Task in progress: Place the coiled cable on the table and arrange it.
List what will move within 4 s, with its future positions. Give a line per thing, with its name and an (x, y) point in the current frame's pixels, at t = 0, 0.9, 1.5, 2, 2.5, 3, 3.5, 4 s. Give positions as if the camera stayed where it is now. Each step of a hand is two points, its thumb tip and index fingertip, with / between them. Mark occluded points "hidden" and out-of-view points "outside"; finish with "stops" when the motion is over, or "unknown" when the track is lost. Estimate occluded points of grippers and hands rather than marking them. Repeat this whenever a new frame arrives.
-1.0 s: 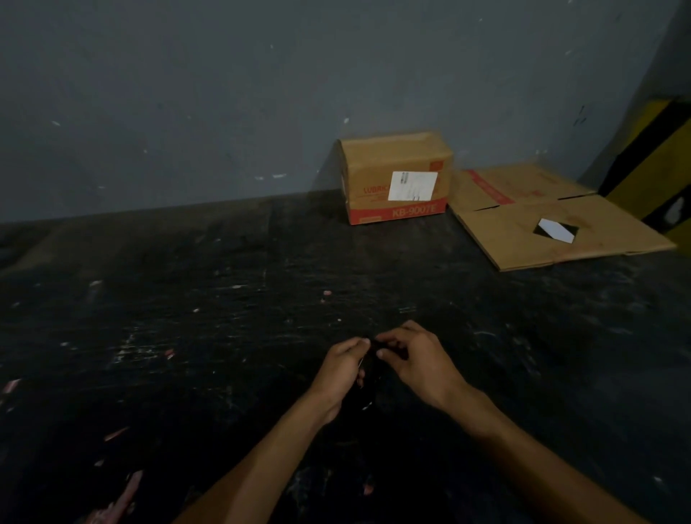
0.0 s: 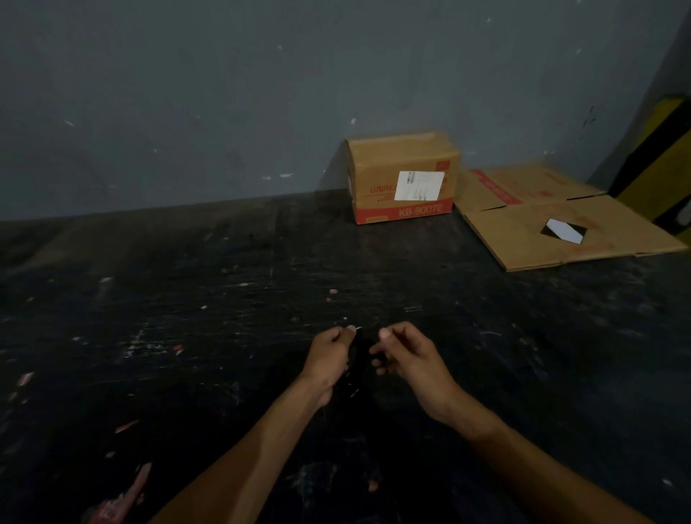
coiled black cable: (360, 359) (380, 358) (376, 355) (381, 358) (388, 361) (384, 376) (379, 368) (371, 372)
left hand: (352, 326)/(363, 341) (378, 338)/(379, 330) (375, 343)/(378, 330) (378, 352)/(381, 340) (388, 359)/(380, 349) (388, 365)/(384, 363) (361, 374)/(350, 359) (348, 371)/(351, 365)
right hand: (380, 335)/(378, 340) (379, 358)/(376, 361) (381, 356)/(380, 349) (389, 360)/(386, 340) (398, 349)/(395, 344) (395, 356)/(387, 346) (410, 356)/(407, 348) (408, 377)/(395, 364)

